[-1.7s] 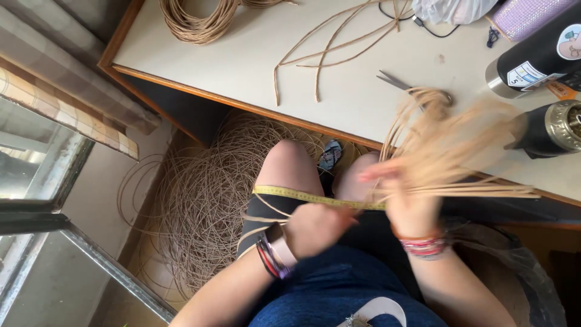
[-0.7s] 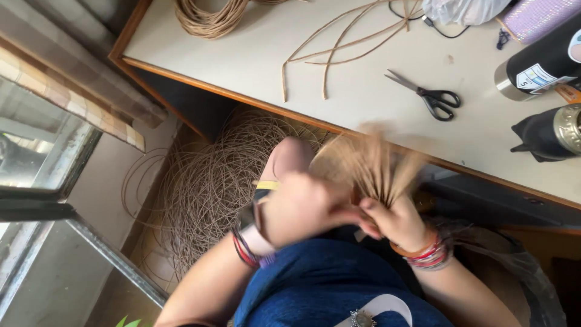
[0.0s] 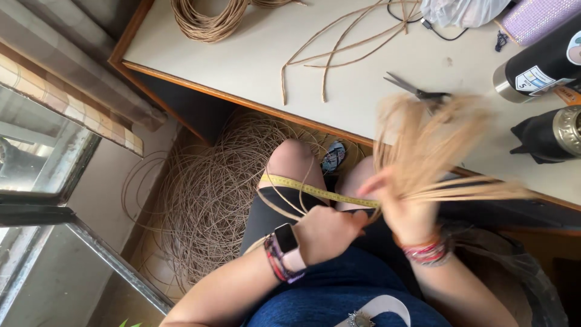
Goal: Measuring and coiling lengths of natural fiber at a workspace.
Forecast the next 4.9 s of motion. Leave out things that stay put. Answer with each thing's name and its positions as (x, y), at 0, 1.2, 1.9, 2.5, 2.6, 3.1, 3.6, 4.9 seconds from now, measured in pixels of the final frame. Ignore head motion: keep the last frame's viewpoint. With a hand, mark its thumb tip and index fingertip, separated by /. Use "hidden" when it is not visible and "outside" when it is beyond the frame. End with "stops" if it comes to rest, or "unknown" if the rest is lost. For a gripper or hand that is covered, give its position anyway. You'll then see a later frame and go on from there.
coil of tan fiber strands: (431, 153) (419, 155) (345, 206) (349, 217) (350, 219) (348, 208) (349, 183) (341, 199)
left hand: (348, 206)/(336, 213) (318, 200)/(319, 196) (346, 240)/(370, 164) (353, 223)/(339, 200) (354, 219)/(342, 193) (354, 172)/(366, 175) (282, 123)/(296, 130) (355, 157)/(334, 164)
right hand: (367, 185)/(376, 176) (428, 170)/(428, 175) (354, 240)/(364, 232) (352, 225)/(349, 201) (354, 224)/(349, 200) (374, 215)/(373, 182) (372, 177)/(377, 183) (359, 212)/(357, 164)

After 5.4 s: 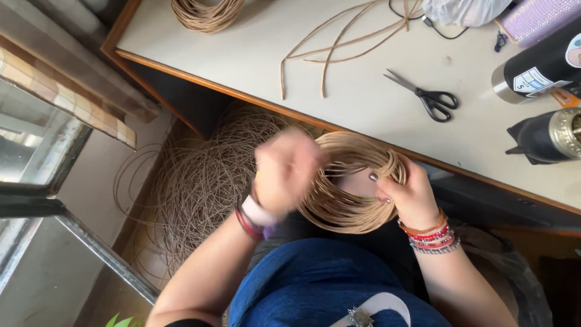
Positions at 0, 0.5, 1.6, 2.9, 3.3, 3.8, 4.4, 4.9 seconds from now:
coil of tan fiber strands: (350, 182) (336, 181) (329, 193) (327, 186) (328, 188) (328, 178) (325, 191) (333, 200)
left hand: (310, 144)/(322, 156) (360, 174)/(362, 176) (357, 190)/(351, 189) (334, 203)/(335, 190) (346, 186)/(346, 185) (331, 186)/(328, 180) (339, 189)/(345, 191) (340, 183)/(343, 209)
right hand: (374, 185)/(373, 170) (362, 172)/(372, 150) (342, 200)/(341, 161) (338, 192)/(353, 159) (342, 178)/(360, 155) (339, 177)/(357, 153) (346, 183)/(360, 159) (370, 180)/(361, 170)

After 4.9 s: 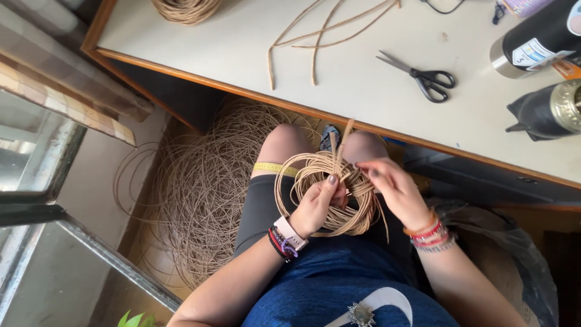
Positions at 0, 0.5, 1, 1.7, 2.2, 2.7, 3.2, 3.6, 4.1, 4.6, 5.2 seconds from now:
coil of tan fiber strands: (329, 193) (327, 190) (330, 190) (325, 195) (322, 200) (318, 199) (316, 202) (315, 202) (315, 204) (313, 202) (315, 198)
left hand: (335, 174)/(339, 201) (333, 174)/(346, 182) (350, 167)/(351, 185) (343, 176)/(351, 188) (333, 184)/(337, 198) (335, 203)/(330, 222) (323, 197)/(323, 220) (324, 203)/(315, 223) (325, 207)/(313, 226) (326, 201)/(316, 220) (319, 174)/(313, 188)
right hand: (365, 170)/(356, 160) (357, 182)/(346, 163) (353, 163)/(352, 164) (370, 160)/(365, 163) (358, 187)/(348, 176) (348, 184)/(351, 182) (349, 189)/(349, 191) (346, 199)/(348, 185) (353, 189)/(345, 191) (346, 186)/(343, 180) (344, 183)/(341, 178)

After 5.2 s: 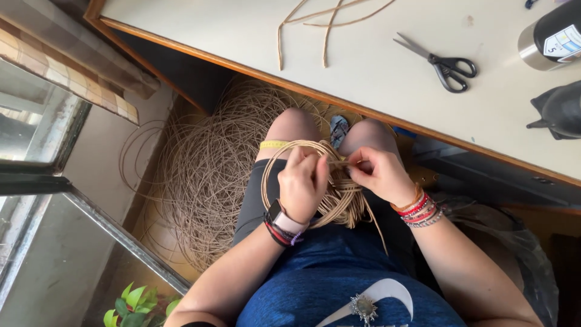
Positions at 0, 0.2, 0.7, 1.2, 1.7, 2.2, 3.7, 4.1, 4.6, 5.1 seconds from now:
coil of tan fiber strands: (320, 183) (320, 181) (320, 180) (326, 179) (322, 178) (322, 160) (325, 166) (325, 165) (327, 171) (325, 173)
left hand: (325, 159)/(318, 173) (337, 177)/(328, 190) (354, 191)/(342, 199) (353, 178)/(339, 180) (345, 186)/(344, 198) (341, 178)/(332, 188) (347, 185)/(344, 184) (353, 178)/(345, 174) (354, 181)/(351, 167) (354, 169)/(351, 168)
right hand: (350, 170)/(348, 165) (350, 170)/(349, 166) (352, 168)/(354, 163) (358, 168)/(359, 163) (360, 173)/(361, 167) (352, 181)/(357, 177) (361, 179)/(362, 173) (365, 178)/(366, 177) (366, 171)/(367, 163) (360, 170)/(364, 170)

